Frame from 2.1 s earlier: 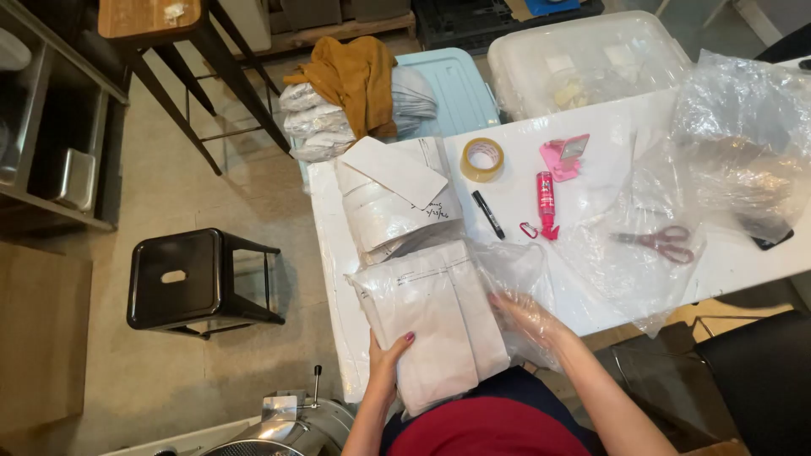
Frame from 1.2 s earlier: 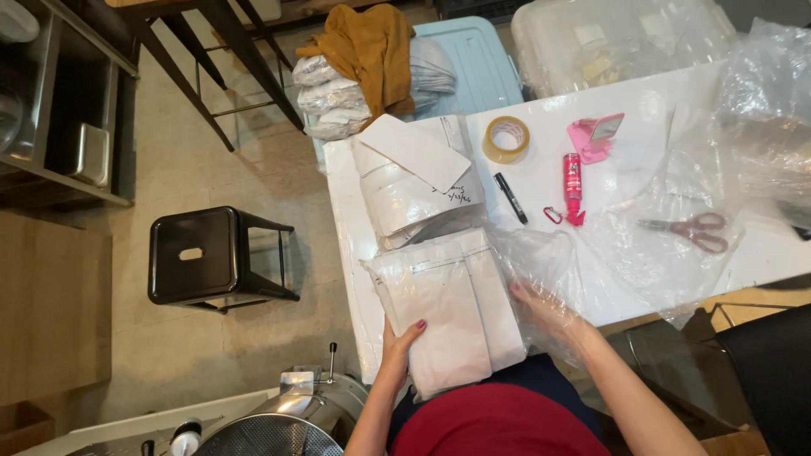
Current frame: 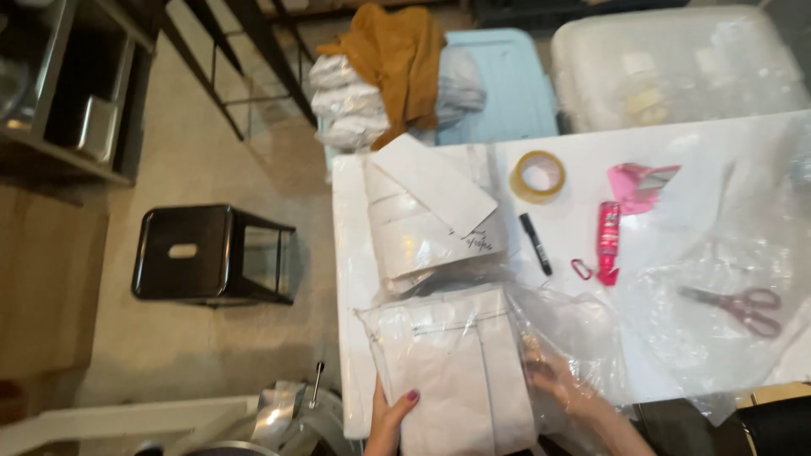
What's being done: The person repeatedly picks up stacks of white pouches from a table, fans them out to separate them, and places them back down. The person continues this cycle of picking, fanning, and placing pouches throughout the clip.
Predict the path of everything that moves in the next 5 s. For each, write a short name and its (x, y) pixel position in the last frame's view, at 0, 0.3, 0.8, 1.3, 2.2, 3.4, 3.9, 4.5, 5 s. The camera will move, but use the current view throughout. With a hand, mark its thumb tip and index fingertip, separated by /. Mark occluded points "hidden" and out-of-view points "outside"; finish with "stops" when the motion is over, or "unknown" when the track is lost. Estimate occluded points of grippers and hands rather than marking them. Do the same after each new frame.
clear plastic bag of white pouches: (456, 374) (461, 367) (463, 369) (464, 371) (455, 383) (559, 365) (589, 364) (581, 354) (584, 356)
left hand: (414, 392)/(395, 359) (414, 390)/(393, 358) (417, 394)/(399, 358) (414, 385)/(392, 354) (424, 401)/(393, 361) (565, 404)/(504, 372) (580, 383)/(527, 361) (574, 393)/(505, 371) unknown
right hand: (527, 375)/(519, 360) (533, 374)/(525, 341) (500, 382)/(510, 330) (498, 382)/(512, 344) (484, 392)/(484, 362) (598, 377)/(592, 355) (610, 356)/(597, 338) unknown

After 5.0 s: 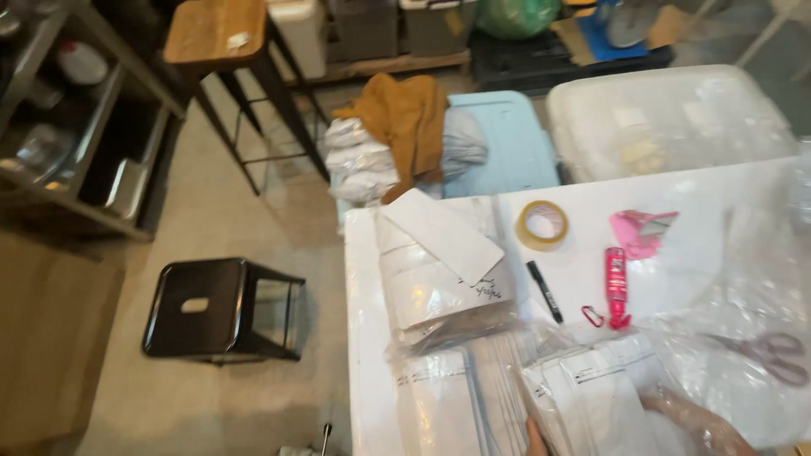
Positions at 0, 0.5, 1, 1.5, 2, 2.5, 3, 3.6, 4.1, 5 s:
clear plastic bag of white pouches: (602, 404) (604, 406) (597, 414) (595, 422) (590, 424) (589, 431) (582, 422) (615, 437) (647, 448) (639, 436)
stack of white pouches: hidden hidden hidden hidden hidden hidden hidden (624, 425) (658, 425) (724, 415)

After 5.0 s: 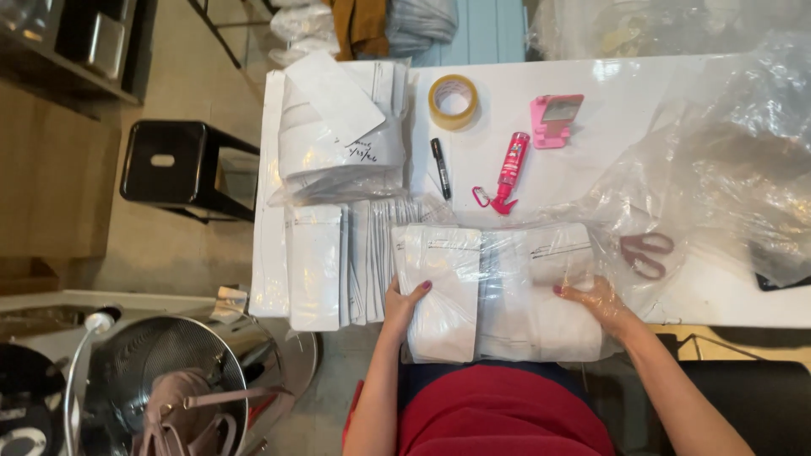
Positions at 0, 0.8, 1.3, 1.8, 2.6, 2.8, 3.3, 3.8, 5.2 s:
clear plastic bag of white pouches: (471, 291) (471, 287) (465, 281) (463, 278) (497, 275) stops
stack of white pouches: (565, 291) (613, 281) (706, 266) (704, 276) (453, 282) (453, 279) (445, 277) stops
pink spray bottle with carabiner: (511, 171) (511, 171) (511, 171) (511, 171) (511, 171) (511, 171) (511, 171) (508, 163) (533, 100)
left hand: (438, 280)/(418, 272) (425, 278)/(414, 265) (423, 275)/(402, 264) (433, 273)/(395, 265) (442, 278)/(426, 257) (443, 279)/(428, 259) (443, 284)/(426, 264) stops
right hand: (554, 289)/(560, 284) (610, 283)/(607, 266) (724, 266)/(726, 243) (734, 232)/(732, 226) (450, 276)/(453, 264) (449, 276)/(452, 264) (478, 228)/(482, 231) (497, 179)/(521, 168) (465, 118)/(465, 101)

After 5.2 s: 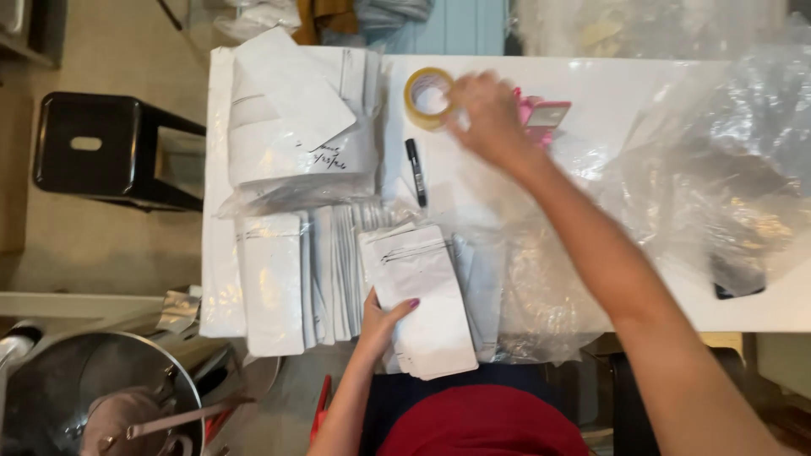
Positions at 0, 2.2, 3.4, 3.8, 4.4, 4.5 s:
stack of white pouches: (423, 300) (401, 301) (403, 310) stops
pink spray bottle with carabiner: (520, 106) (491, 125) stops
left hand: (421, 300)/(400, 280) (404, 320)/(402, 288) (400, 304)/(391, 277) stops

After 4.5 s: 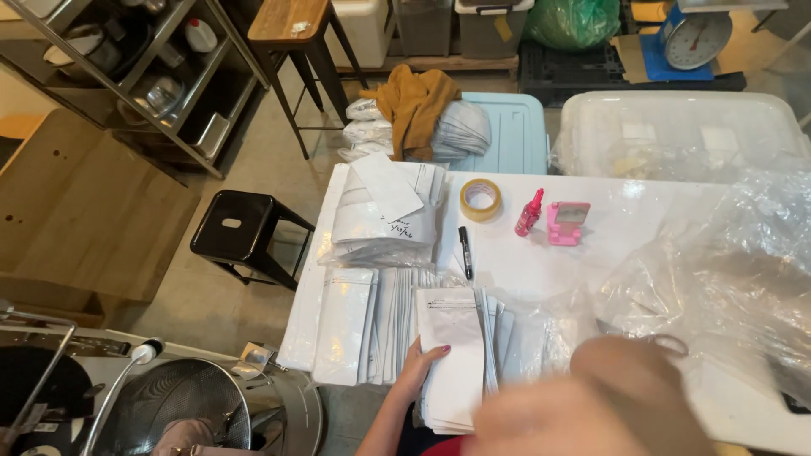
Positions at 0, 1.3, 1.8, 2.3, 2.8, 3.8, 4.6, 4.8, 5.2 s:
stack of white pouches: (454, 357) (451, 284) (438, 328) (439, 331) (426, 331) (426, 335) (416, 335) (415, 324) (391, 319)
left hand: (449, 345)/(440, 327) (442, 299)/(433, 264) (439, 320)/(422, 298) (426, 315)/(443, 307) (443, 327)/(438, 315) (435, 335)/(416, 314) (428, 330)/(432, 317) (426, 326)/(429, 315) (389, 315)/(382, 300)
right hand: outside/(477, 440) (455, 315)/(463, 284) (435, 340)/(447, 298) (432, 360)/(448, 302) (442, 337)/(438, 308) (454, 338)/(448, 355) (438, 347)/(426, 331) (429, 349)/(421, 344) (409, 336)/(419, 336)

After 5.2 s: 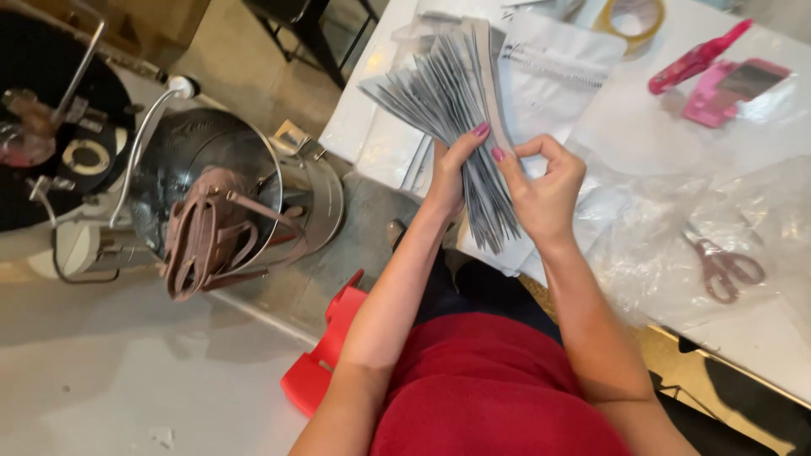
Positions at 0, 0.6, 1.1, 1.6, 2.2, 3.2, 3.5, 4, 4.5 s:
stack of white pouches: (479, 127) (402, 104) (348, 22) outside outside outside (327, 6) (419, 46) (413, 50)
left hand: (481, 119)/(469, 105) (410, 113)/(392, 105) (365, 36)/(366, 26) outside outside outside outside (423, 48)/(413, 31) (424, 56)/(409, 42)
right hand: (497, 153)/(508, 157) (428, 114)/(410, 105) (366, 17)/(368, 33) outside outside (307, 3)/outside (352, 28)/(344, 29) (457, 47)/(475, 36) (435, 70)/(422, 69)

